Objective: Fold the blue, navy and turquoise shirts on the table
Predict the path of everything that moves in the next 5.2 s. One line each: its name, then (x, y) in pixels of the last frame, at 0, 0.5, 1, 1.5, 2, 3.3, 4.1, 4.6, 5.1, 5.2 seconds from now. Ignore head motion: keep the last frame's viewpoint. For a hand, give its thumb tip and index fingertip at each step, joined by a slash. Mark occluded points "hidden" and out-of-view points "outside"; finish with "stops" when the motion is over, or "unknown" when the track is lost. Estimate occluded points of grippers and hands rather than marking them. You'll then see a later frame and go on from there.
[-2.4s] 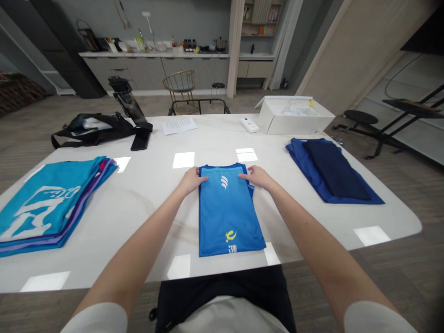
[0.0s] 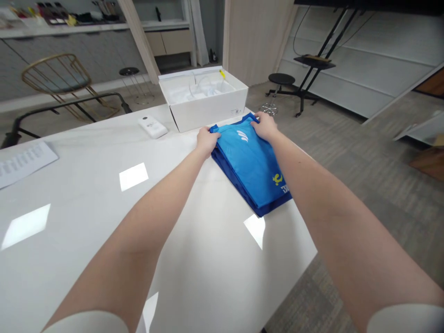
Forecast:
left hand: (220, 136)/(216, 131) (248, 145)/(245, 136) (266, 182)/(261, 162) (253, 231)/(261, 217) (55, 298)/(80, 277) outside (8, 317)/(27, 294) (36, 294)/(44, 264) outside/(31, 311) outside/(41, 316)
right hand: (249, 121)/(252, 117) (257, 136)/(257, 132) (270, 167)/(268, 155) (284, 197)/(283, 185) (84, 275)/(90, 271) outside (108, 233)/(130, 226) (118, 234)/(127, 225) outside outside/(40, 329)

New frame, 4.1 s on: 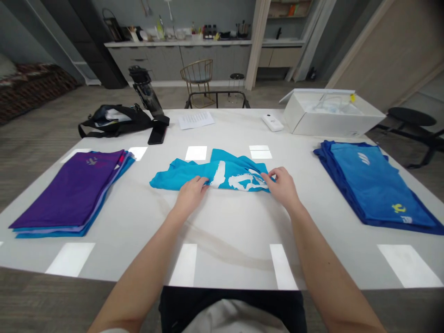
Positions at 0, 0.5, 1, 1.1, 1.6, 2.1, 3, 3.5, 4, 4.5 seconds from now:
turquoise T-shirt with white print: (212, 173) (217, 166) (213, 177) (214, 176) (211, 176) (212, 190) (215, 200) (209, 206) (217, 210) (214, 206)
left hand: (206, 186)/(209, 182) (215, 184)/(219, 172) (223, 200)/(222, 188) (222, 199)/(223, 193) (219, 209)/(223, 187) (217, 205)/(214, 214) (208, 197)/(206, 188) (193, 180)/(196, 173) (210, 191)/(211, 175) (162, 170)/(164, 170)
right hand: (263, 173)/(265, 177) (259, 177)/(262, 175) (224, 218)/(224, 218) (230, 201)/(228, 198) (226, 220)/(234, 216) (225, 200)/(226, 202) (247, 201)/(253, 204) (250, 196)/(252, 195) (242, 204)/(245, 200) (259, 204)/(266, 205)

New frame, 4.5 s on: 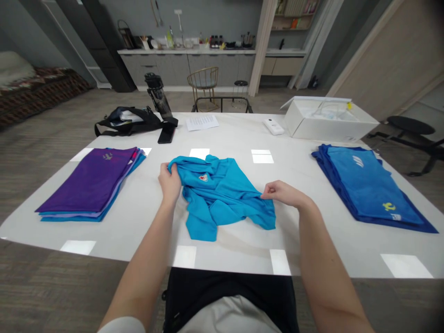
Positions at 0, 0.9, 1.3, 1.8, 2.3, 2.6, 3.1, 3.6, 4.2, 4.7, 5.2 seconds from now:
turquoise T-shirt with white print: (221, 192) (223, 193) (229, 193) (230, 193) (227, 187) (225, 181) (224, 179) (226, 175) (227, 192) (230, 198) (232, 208)
left hand: (173, 165)/(174, 166) (202, 176)/(197, 169) (199, 167)/(191, 158) (216, 162)/(215, 158) (209, 141)/(207, 140) (214, 146)/(211, 136) (225, 168)/(225, 160) (223, 202)/(229, 194) (218, 239)/(220, 225) (209, 245)/(213, 239) (198, 249)/(195, 247)
right hand: (260, 197)/(266, 199) (270, 173)/(269, 175) (295, 175)/(298, 171) (261, 176)/(265, 175) (253, 143)/(253, 141) (245, 145)/(247, 138) (230, 174)/(231, 165) (222, 215)/(223, 205) (273, 223)/(270, 220) (263, 246)/(256, 242) (284, 275)/(286, 276)

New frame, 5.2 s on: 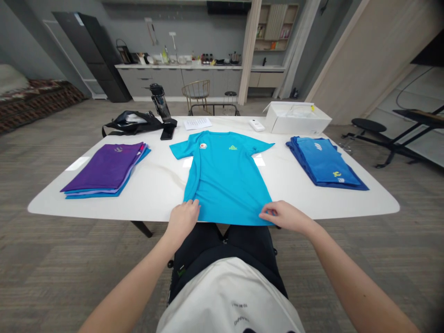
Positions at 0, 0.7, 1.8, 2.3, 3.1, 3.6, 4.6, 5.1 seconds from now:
left hand: (199, 206)/(197, 208) (216, 191)/(214, 182) (194, 147)/(191, 146) (205, 143)/(200, 140) (204, 137)/(203, 132) (209, 150)/(204, 146) (216, 180)/(213, 170) (216, 196)/(212, 186)
right hand: (261, 215)/(264, 219) (247, 174)/(249, 170) (261, 146)/(260, 143) (235, 141)/(241, 139) (235, 135)/(238, 131) (244, 148)/(247, 145) (240, 175)/(240, 167) (237, 192)/(235, 184)

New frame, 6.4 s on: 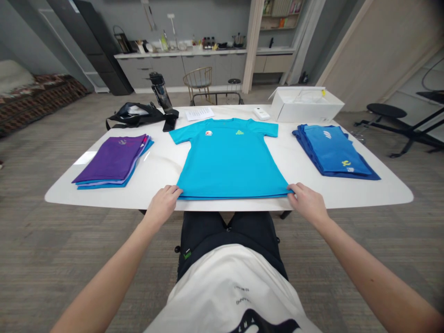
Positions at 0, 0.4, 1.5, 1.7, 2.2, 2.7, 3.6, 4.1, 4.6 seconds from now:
left hand: (176, 198)/(184, 195) (193, 193)/(196, 192) (197, 134)/(191, 133) (197, 130)/(191, 130) (213, 128)/(207, 126) (212, 128)/(212, 121) (221, 127)/(214, 122) (223, 130)/(216, 126) (223, 138)/(219, 133)
right hand: (291, 193)/(286, 191) (278, 191)/(280, 193) (257, 132)/(262, 131) (254, 127)/(260, 128) (237, 126)/(242, 124) (236, 125)/(240, 119) (227, 127)/(234, 123) (228, 129)/(232, 125) (232, 138)/(234, 132)

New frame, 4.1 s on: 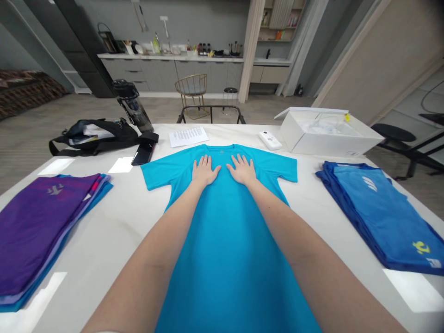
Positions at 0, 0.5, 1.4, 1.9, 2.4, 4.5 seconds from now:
turquoise T-shirt with white print: (228, 229) (228, 229) (228, 229) (228, 229) (228, 229) (228, 238)
left hand: (220, 166)/(210, 157) (221, 182)/(213, 170) (228, 279)/(228, 246) (236, 295)/(234, 258) (239, 222)/(241, 209) (224, 154)/(223, 157)
right hand: (227, 164)/(232, 156) (233, 183)/(236, 171) (249, 269)/(249, 238) (264, 300)/(258, 261) (278, 196)/(277, 190) (230, 151)/(229, 153)

